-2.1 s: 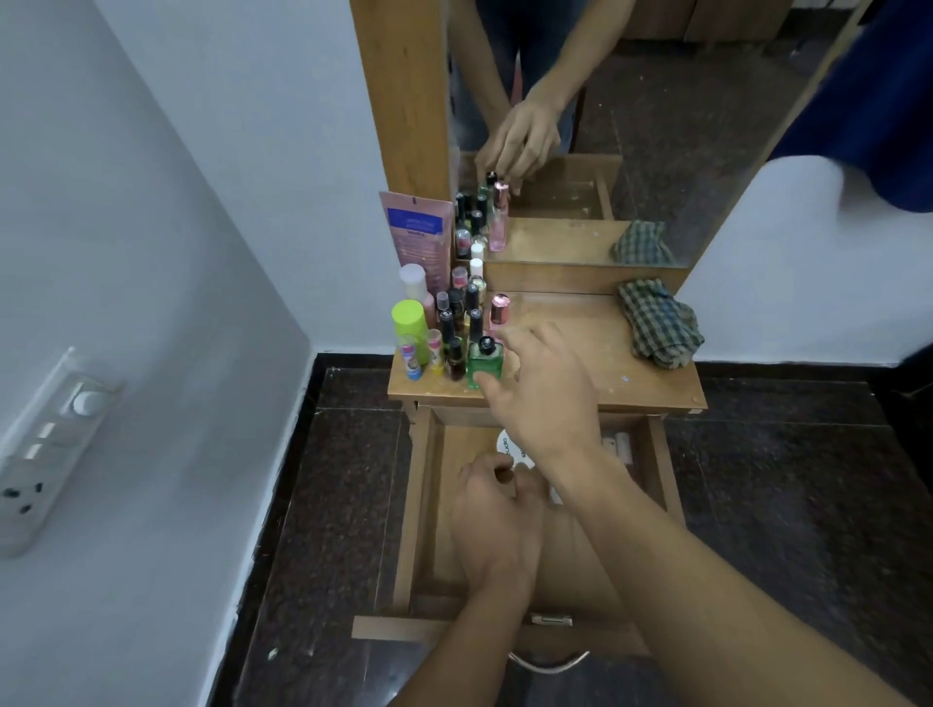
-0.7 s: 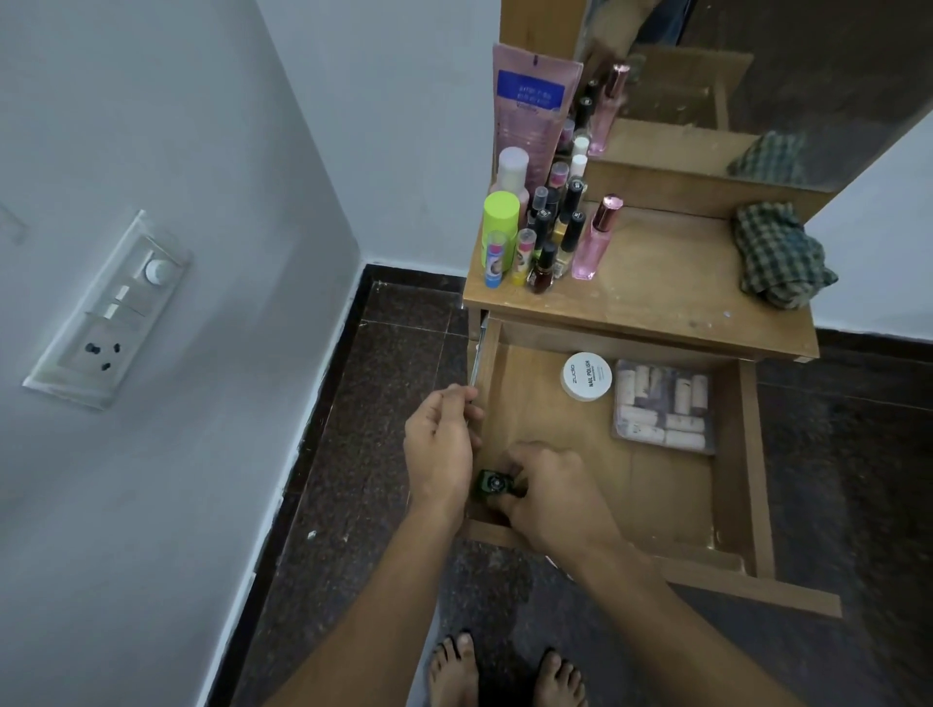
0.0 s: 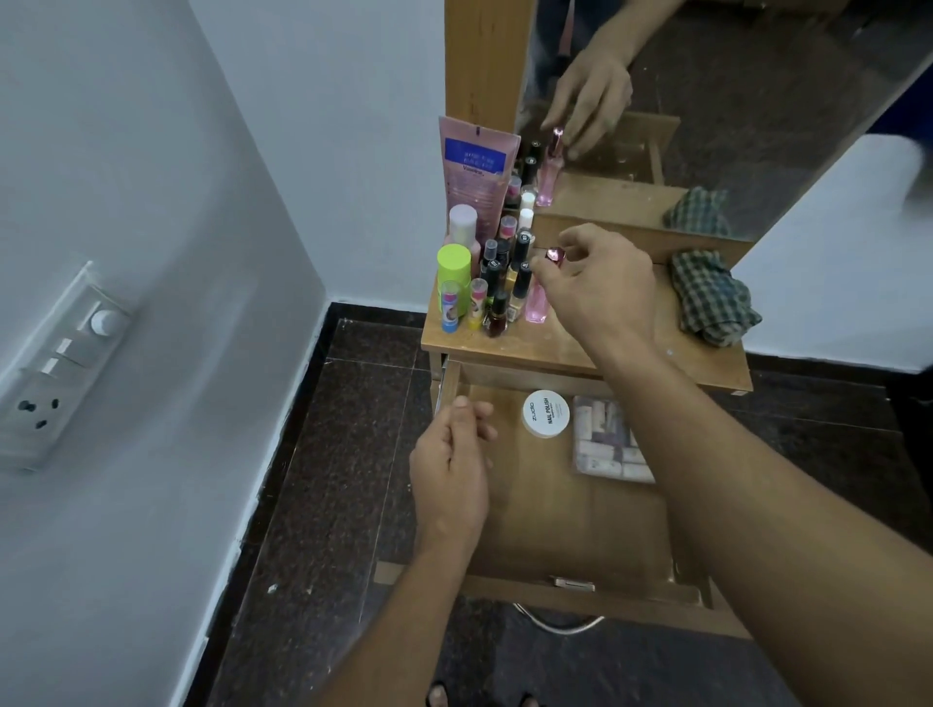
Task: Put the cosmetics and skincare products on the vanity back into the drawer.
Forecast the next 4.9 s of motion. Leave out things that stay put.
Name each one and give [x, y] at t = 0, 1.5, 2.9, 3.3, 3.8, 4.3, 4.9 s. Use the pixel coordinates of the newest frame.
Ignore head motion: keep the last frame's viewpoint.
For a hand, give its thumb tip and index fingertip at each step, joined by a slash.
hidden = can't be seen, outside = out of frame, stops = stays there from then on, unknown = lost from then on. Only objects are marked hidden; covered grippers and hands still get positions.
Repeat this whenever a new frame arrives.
pink bottle with metallic cap: [542, 287] [491, 533] stops
clear nail polish with black cap: [519, 292] [519, 292] [546, 452] [505, 501] [495, 510] stops
dark red nail polish with black cap: [496, 315] [496, 315] [496, 315] [496, 315] [496, 315] [496, 315] [513, 326]
left hand: [456, 401]/[494, 412] [411, 432]/[454, 448] [416, 431]/[459, 452] [409, 429]/[454, 450] [406, 432]/[451, 449] [411, 433]/[454, 452] [415, 430]/[457, 452]
right hand: [536, 251]/[557, 237] [496, 548]/[479, 525] [541, 448]/[548, 442] [503, 501]/[506, 489] [480, 511]/[497, 497] [504, 304]/[515, 290] [520, 313]/[521, 317]

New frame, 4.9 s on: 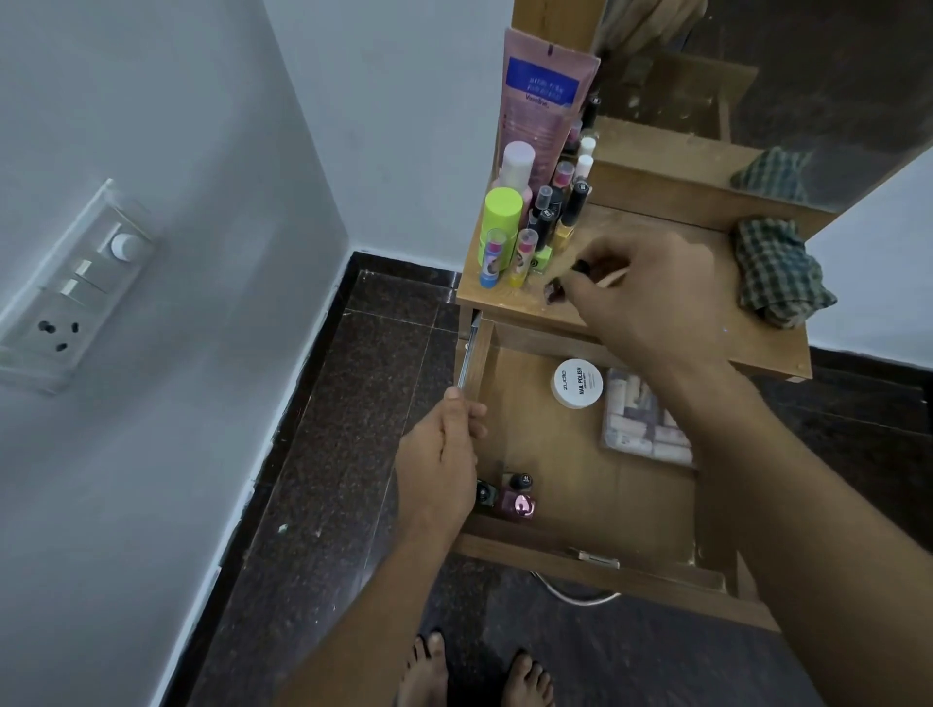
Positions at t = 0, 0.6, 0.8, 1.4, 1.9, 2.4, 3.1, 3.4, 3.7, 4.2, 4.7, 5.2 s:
dark red nail polish with black cap: [564, 284] [559, 475] [555, 488] [553, 477] stops
yellow nail polish with black cap: [570, 214] [570, 214] [570, 214] [570, 214] [570, 214] [568, 221] [606, 399] [533, 443] [489, 454] [482, 462] [489, 468] [489, 468]
left hand: [448, 388]/[489, 415] [449, 388]/[491, 415] [450, 388]/[492, 414] [453, 389]/[492, 416] [453, 391]/[492, 418] [454, 390]/[494, 414] [451, 388]/[494, 419] [429, 386]/[488, 414] [385, 388]/[464, 404] [394, 390]/[470, 407] [409, 393]/[476, 407] [423, 394]/[483, 409]
right hand: [577, 270]/[577, 274] [563, 480]/[569, 475] [557, 491]/[560, 481] [557, 487]/[552, 469] [570, 461]/[565, 423] [580, 182]/[575, 164] [630, 388]/[634, 373] [534, 442]/[547, 436] [489, 445]/[504, 445] [480, 454]/[494, 452] [532, 251]/[535, 244] [487, 189]/[515, 179]

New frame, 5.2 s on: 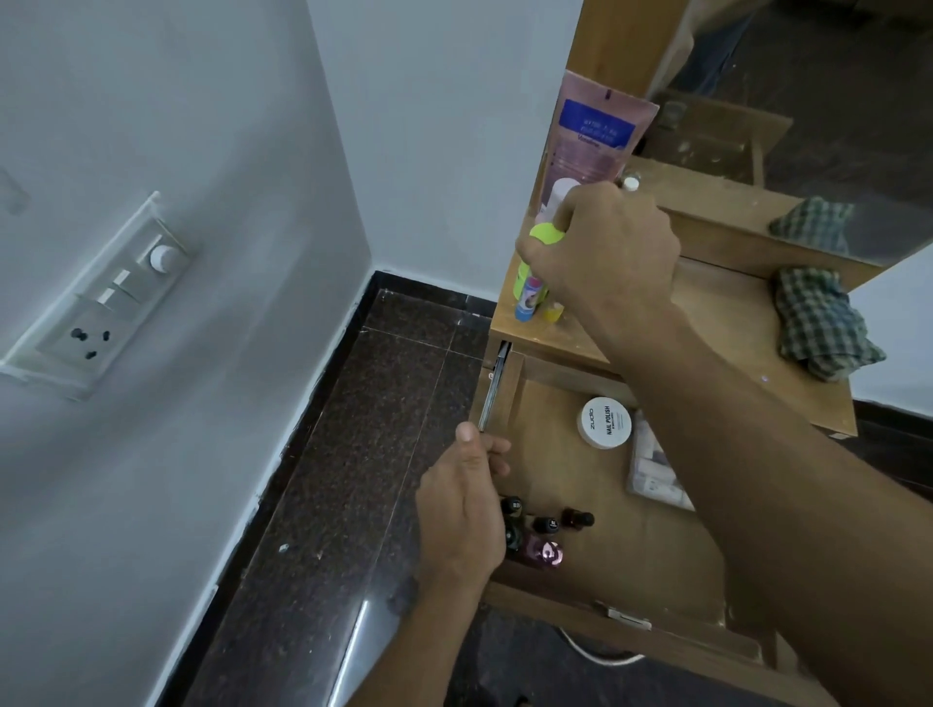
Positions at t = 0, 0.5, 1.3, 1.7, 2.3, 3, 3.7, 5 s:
lime green bottle with wide cap: [536, 248] [530, 211] [638, 550] [594, 561] stops
blue lip balm tube: [529, 297] [529, 297] [529, 297] [529, 297] [529, 297] [530, 296] [629, 500] [615, 529]
left hand: [458, 430]/[514, 446] [462, 432]/[517, 449] [502, 441]/[532, 464] [500, 443]/[531, 466] [506, 444]/[536, 469] [520, 432]/[534, 435] [534, 462]/[552, 464] [534, 459]/[555, 468]
right hand: [533, 225]/[560, 217] [526, 175]/[555, 194] [631, 569]/[695, 613] [591, 579]/[647, 611] [572, 574]/[626, 581] [556, 267]/[532, 256] [632, 503]/[633, 488] [580, 265]/[579, 260]

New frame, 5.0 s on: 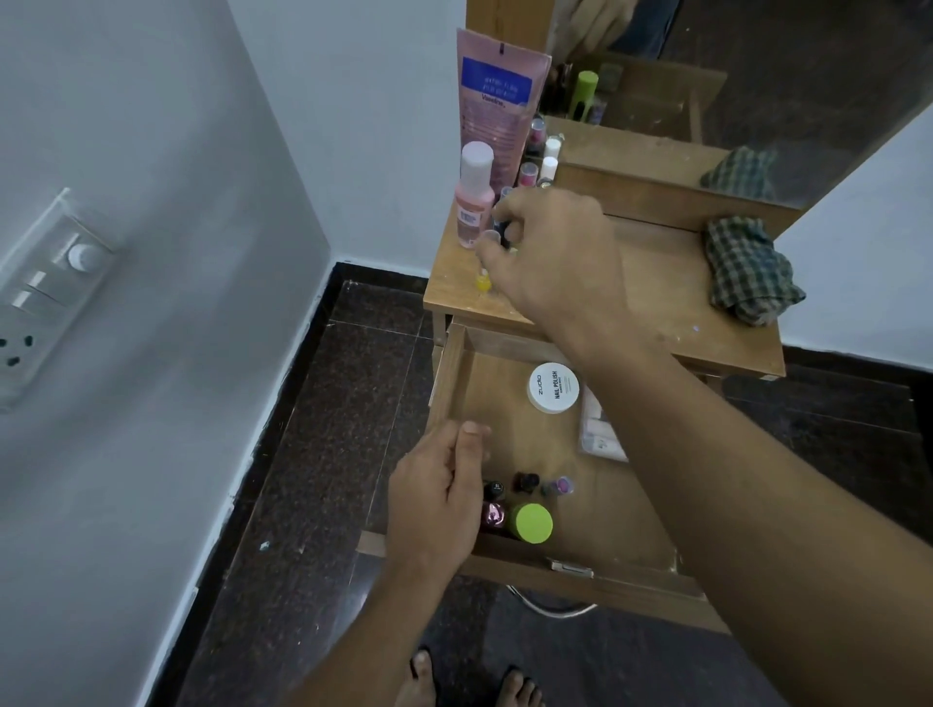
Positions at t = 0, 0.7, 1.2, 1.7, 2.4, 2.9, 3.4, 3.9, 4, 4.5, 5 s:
yellow lip balm tube: [487, 262] [585, 354] [589, 482] [584, 488] stops
lime green nail polish with black cap: [505, 249] [505, 249] [505, 249] [505, 249] [505, 249] [506, 248] [618, 473] [586, 511] [582, 515] [567, 511] [564, 511]
left hand: [464, 423]/[491, 431] [525, 422]/[536, 425] [532, 438]/[538, 448] [525, 435]/[538, 446] [507, 428]/[529, 442] [487, 426]/[522, 434] [462, 431]/[508, 421] [446, 432]/[496, 416] [451, 436]/[496, 413] [464, 435]/[505, 418] [464, 433]/[508, 419]
right hand: [493, 226]/[494, 222] [598, 345]/[604, 342] [589, 482]/[594, 474] [585, 493]/[592, 488] [505, 207]/[521, 204] [530, 226]/[531, 228] [629, 476]/[641, 470] [600, 520]/[608, 513] [593, 523]/[599, 511] [574, 521]/[577, 505] [565, 524]/[572, 507]

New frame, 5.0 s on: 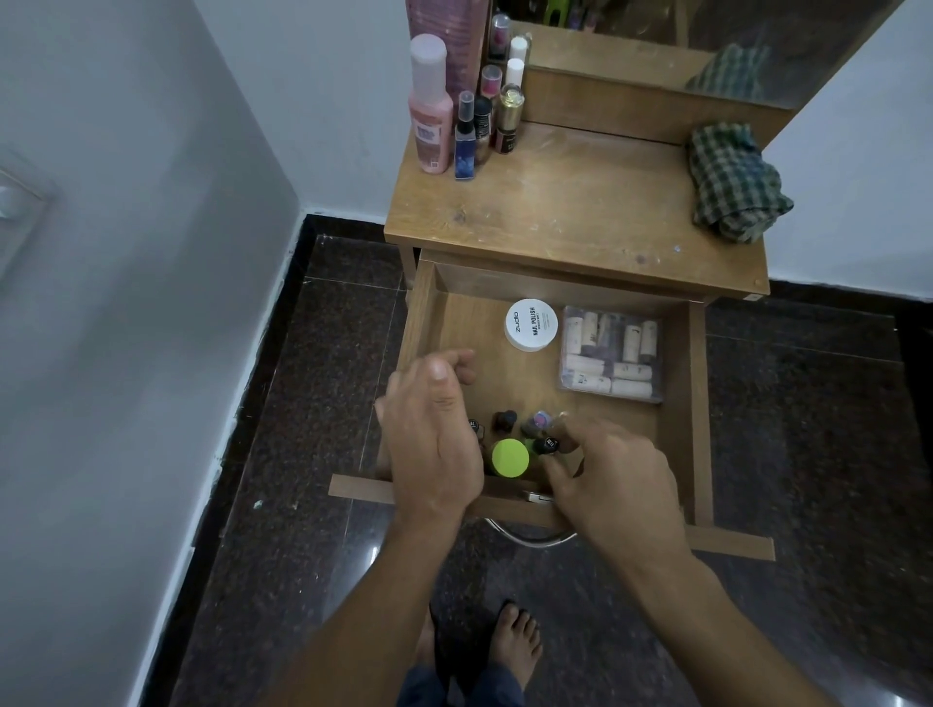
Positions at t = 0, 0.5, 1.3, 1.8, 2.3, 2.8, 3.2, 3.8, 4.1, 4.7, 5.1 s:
blue nail polish with clear-topped cap: [465, 141] [465, 141] [526, 204] [615, 415] [583, 444] stops
dark nail polish with gold cap: [509, 121] [509, 121] [509, 121] [509, 121] [509, 121] [509, 121] [509, 121] [503, 110] [515, 111] [610, 391] [593, 406]
left hand: [423, 361]/[477, 351] [438, 356]/[482, 368] [443, 359]/[483, 361] [455, 359]/[486, 363] [450, 360]/[488, 361] [454, 361]/[489, 362] [452, 362]/[489, 369] [450, 350]/[490, 355] [451, 350]/[490, 360] [461, 358]/[493, 366] [466, 359]/[495, 367]
right hand: [543, 456]/[550, 439] [480, 129]/[482, 116] [546, 178]/[538, 173] [632, 422]/[631, 397] [589, 449]/[591, 434] [581, 451]/[586, 447] [572, 438]/[589, 415] [516, 97]/[511, 92] [524, 90]/[522, 83] [613, 396]/[617, 371] [594, 410]/[598, 391]

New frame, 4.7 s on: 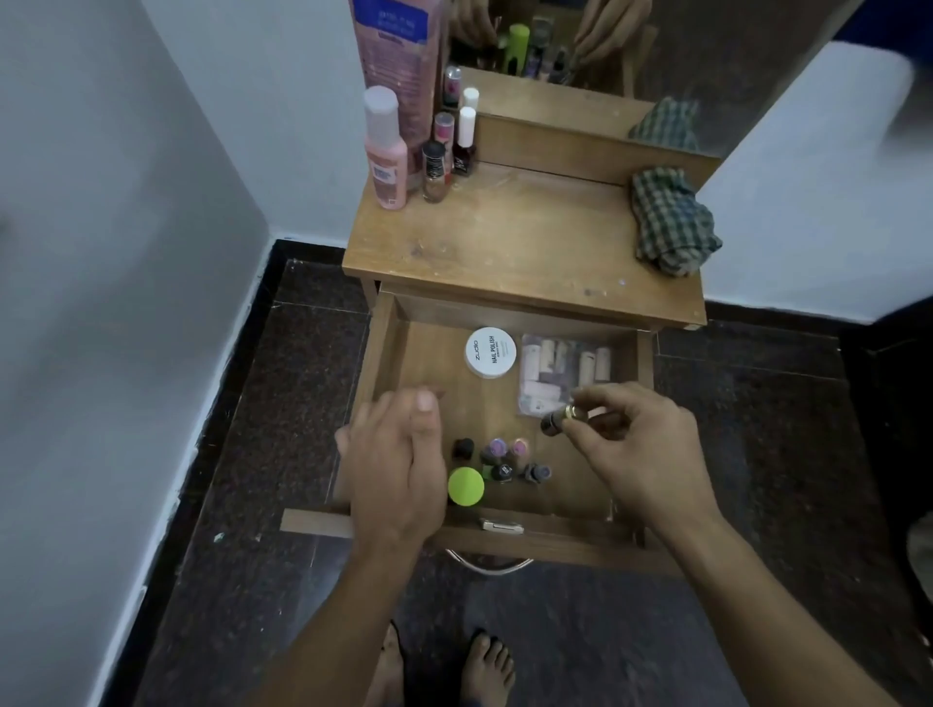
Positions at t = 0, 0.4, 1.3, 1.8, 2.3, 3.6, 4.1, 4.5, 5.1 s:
dark nail polish with gold cap: [563, 418] [548, 432] [541, 448] stops
brown nail polish with black cap: [434, 171] [434, 171] [434, 171] [434, 171] [429, 175] [535, 502] [576, 490] [565, 479] [552, 470]
left hand: [412, 391]/[448, 396] [417, 392]/[450, 397] [415, 391]/[447, 406] [416, 386]/[452, 400] [416, 386]/[454, 404] [436, 398]/[458, 410] [442, 400]/[458, 417] [443, 399]/[461, 417] [447, 392]/[468, 419]
right hand: [565, 424]/[568, 399] [549, 436]/[552, 418] [552, 400]/[547, 401] [443, 143]/[443, 127] [428, 154]/[427, 151] [521, 505]/[546, 505] [568, 486]/[583, 482] [560, 482]/[570, 474] [477, 160]/[477, 139]

